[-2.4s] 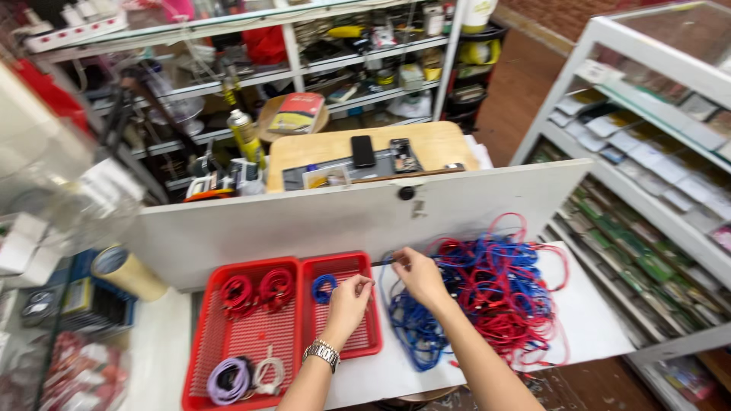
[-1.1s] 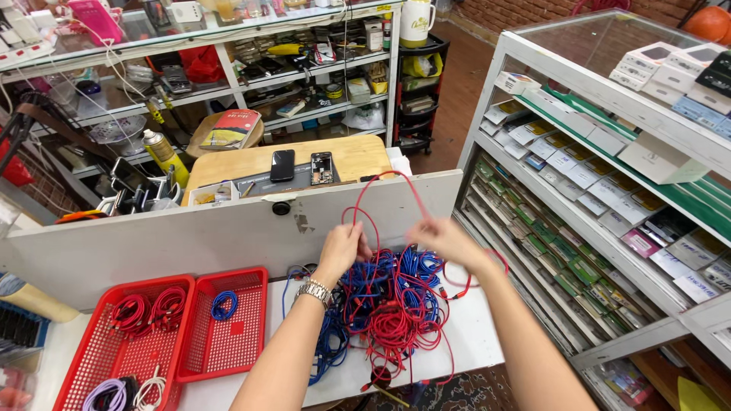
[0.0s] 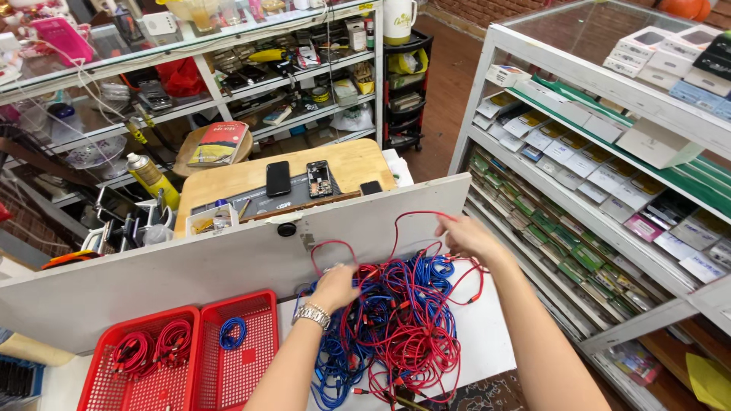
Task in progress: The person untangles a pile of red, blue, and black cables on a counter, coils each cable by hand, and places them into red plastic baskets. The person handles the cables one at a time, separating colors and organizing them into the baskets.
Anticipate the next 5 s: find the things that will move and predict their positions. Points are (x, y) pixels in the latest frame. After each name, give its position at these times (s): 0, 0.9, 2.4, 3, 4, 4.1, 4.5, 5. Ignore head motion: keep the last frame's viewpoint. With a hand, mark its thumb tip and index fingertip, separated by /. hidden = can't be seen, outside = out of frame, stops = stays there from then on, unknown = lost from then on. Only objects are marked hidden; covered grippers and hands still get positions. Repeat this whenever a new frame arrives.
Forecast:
red cable: (397, 228) (363, 279) (371, 269) (385, 272) (359, 254) (359, 249) (335, 236) (328, 273)
left hand: (360, 288)/(358, 269) (371, 272)/(373, 281) (325, 225)/(348, 231) (380, 296)/(384, 282) (332, 274)/(335, 296) (331, 278)/(335, 297) (311, 252)/(330, 264) (314, 265)/(323, 283)
right hand: (439, 219)/(438, 236) (400, 334)/(415, 299) (395, 254)/(385, 262) (391, 263)/(382, 265) (392, 240)/(385, 244) (393, 232)/(386, 235) (374, 240)/(367, 246) (355, 271)/(349, 281)

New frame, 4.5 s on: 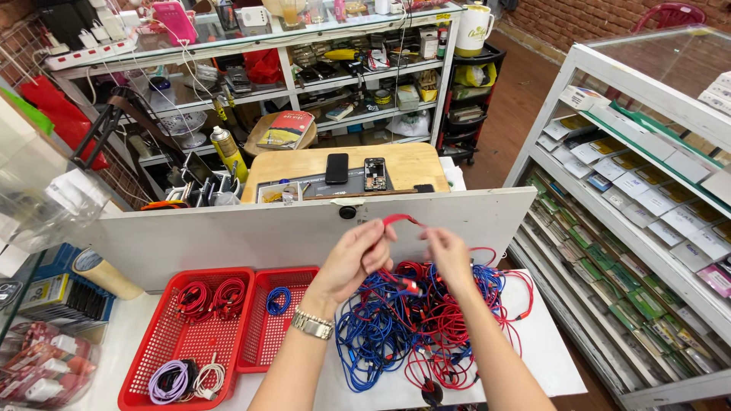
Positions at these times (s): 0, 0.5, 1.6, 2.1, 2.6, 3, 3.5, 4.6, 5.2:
red cable: (397, 219) (386, 251) (373, 218) (364, 265) (358, 222) (367, 254) (369, 223) (422, 270) (430, 291)
left hand: (381, 225)/(395, 239) (375, 241)/(379, 259) (393, 222)/(395, 226) (371, 263)/(364, 276) (333, 209)/(341, 208) (376, 250)/(373, 267) (386, 225)/(384, 235) (425, 262)/(426, 276) (423, 299)/(429, 281)
right hand: (429, 232)/(421, 238) (413, 253)/(404, 262) (397, 291)/(386, 299) (467, 261)/(472, 263) (436, 269)/(429, 272) (433, 264)/(426, 277) (383, 304)/(373, 314) (427, 275)/(438, 257) (434, 290)/(427, 281)

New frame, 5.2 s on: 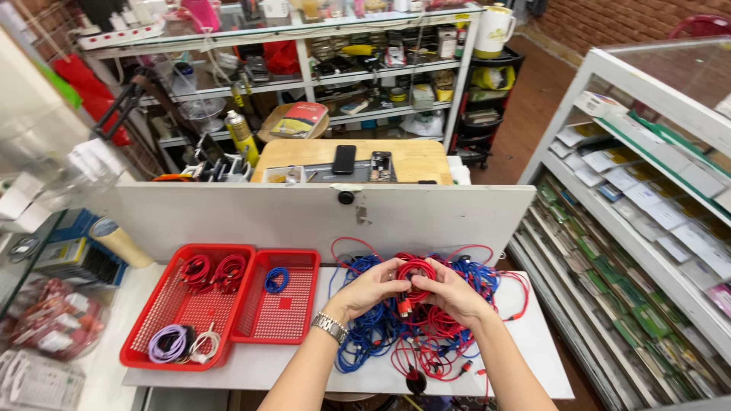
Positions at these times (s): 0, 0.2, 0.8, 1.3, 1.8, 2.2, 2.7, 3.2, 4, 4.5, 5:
red cable: (416, 280) (392, 280) (237, 284) (197, 302) (189, 307) stops
blue cable: hidden hidden hidden hidden hidden (359, 289) (414, 217) (385, 220) (380, 200) (416, 224) (443, 230)
left hand: (406, 286)/(414, 270) (387, 286)/(390, 273) (220, 285)/(225, 275) (177, 309)/(176, 304) (200, 253)/(207, 260) (308, 259)/(314, 266) (358, 328)/(352, 317) (382, 204)/(386, 217) (394, 258)/(395, 260) (382, 221)/(386, 229) (391, 252)/(394, 251)
right hand: (418, 278)/(412, 269) (390, 275)/(392, 273) (248, 280)/(249, 279) (208, 302)/(216, 301) (228, 272)/(226, 278) (347, 311)/(348, 288) (431, 201)/(426, 209) (371, 277)/(374, 261) (435, 181)/(421, 181) (473, 228)/(464, 237) (524, 224)/(510, 231)

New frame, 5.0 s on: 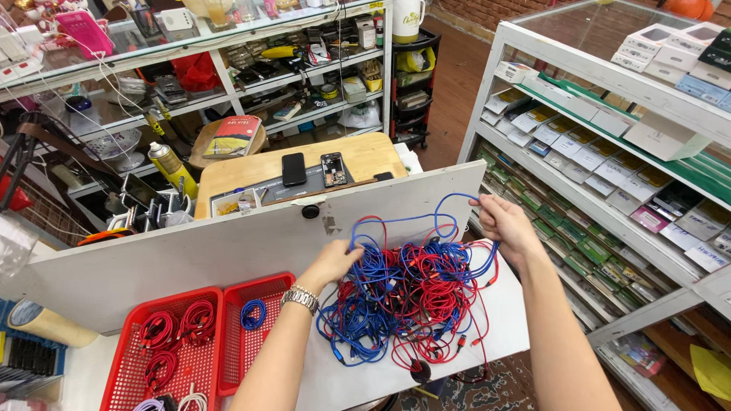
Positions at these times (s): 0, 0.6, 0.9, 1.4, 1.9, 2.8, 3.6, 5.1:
blue cable: (411, 217) (421, 240) (397, 227) (401, 244) (406, 234) (418, 260) (424, 258) (406, 245)
left hand: (366, 251)/(368, 249) (423, 226)/(436, 236) (374, 216)/(386, 223) (399, 239)/(411, 250) (416, 260)/(425, 243) (446, 271)/(444, 267) (424, 264)/(432, 259) (408, 257)/(397, 274)
right hand: (485, 195)/(473, 204) (436, 236)/(427, 230) (429, 257)/(425, 264) (414, 261)/(406, 265) (420, 247)/(413, 262) (422, 278)/(420, 283) (464, 266)/(449, 264) (476, 234)/(467, 244)

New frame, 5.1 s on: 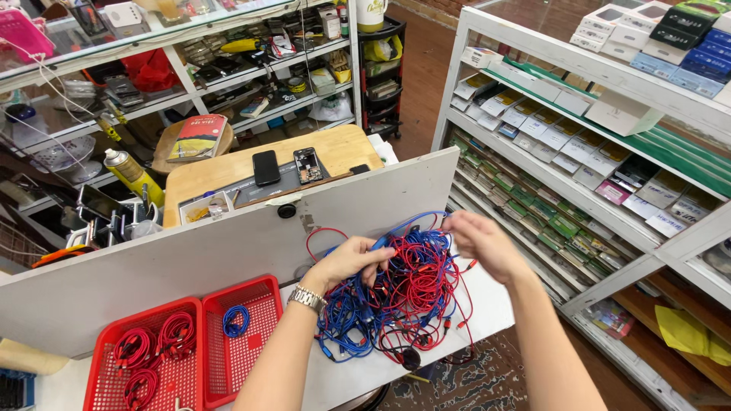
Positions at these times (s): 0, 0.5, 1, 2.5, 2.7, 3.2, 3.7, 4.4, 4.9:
blue cable: (386, 237) (365, 229) (394, 242) (388, 224) (359, 224) (375, 200) (389, 273) (399, 244) (403, 249)
left hand: (389, 249)/(379, 266) (367, 208)/(384, 209) (389, 238)/(395, 261) (390, 214)/(405, 224) (386, 233)/(376, 249) (389, 200)/(401, 214) (401, 277)/(398, 296) (388, 243)/(388, 246) (397, 249)/(399, 254)
right hand: (453, 220)/(445, 231) (353, 297)/(340, 316) (437, 211)/(433, 217) (395, 281)/(384, 290) (414, 274)/(409, 285) (381, 280)/(368, 285) (411, 275)/(406, 254) (432, 255)/(436, 250) (425, 246)/(419, 231)

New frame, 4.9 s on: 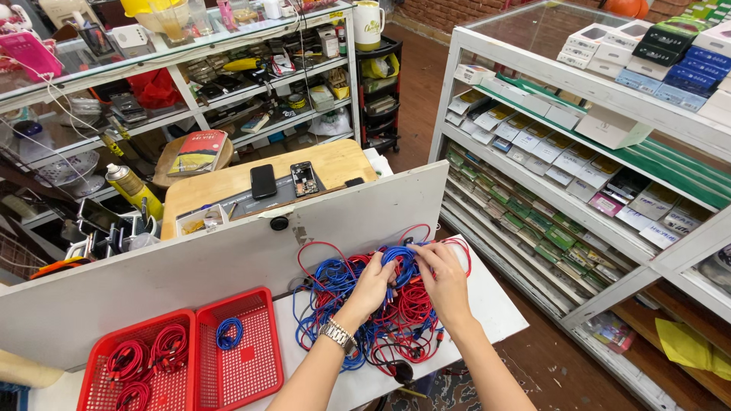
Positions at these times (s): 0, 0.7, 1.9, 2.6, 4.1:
blue cable: (399, 264) (414, 266) (333, 284) (214, 325) (229, 335)
left hand: (393, 263)/(395, 268) (400, 257)/(407, 264) (337, 287)/(333, 285) (207, 341)/(213, 331) (323, 240)/(330, 243)
right hand: (420, 260)/(414, 246) (424, 272)/(407, 261) (349, 288)/(354, 276) (252, 317)/(250, 312) (400, 233)/(403, 229)

